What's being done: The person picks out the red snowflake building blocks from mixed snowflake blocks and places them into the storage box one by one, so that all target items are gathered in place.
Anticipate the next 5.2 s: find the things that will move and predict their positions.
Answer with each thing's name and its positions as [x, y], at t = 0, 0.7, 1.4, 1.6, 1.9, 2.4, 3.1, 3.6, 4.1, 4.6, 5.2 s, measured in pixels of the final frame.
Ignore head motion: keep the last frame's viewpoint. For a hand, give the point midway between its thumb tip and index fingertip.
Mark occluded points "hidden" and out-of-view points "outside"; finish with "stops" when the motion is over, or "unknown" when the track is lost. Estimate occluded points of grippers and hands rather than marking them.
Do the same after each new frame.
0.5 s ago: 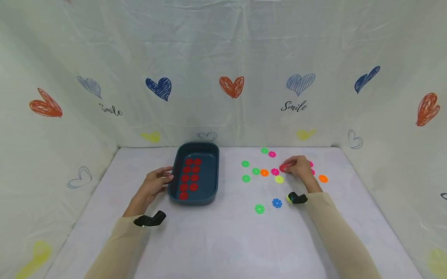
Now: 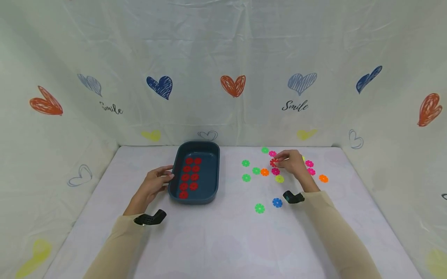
red snowflake block: [274, 163] [236, 167] [209, 174] [204, 176] [197, 178] [192, 184] [192, 189] [192, 192] [193, 194] stops
right hand: [275, 161] [236, 167] [208, 174] [202, 176] [196, 179] [189, 184] [190, 188] [189, 190] [190, 191] [191, 192] [203, 179]

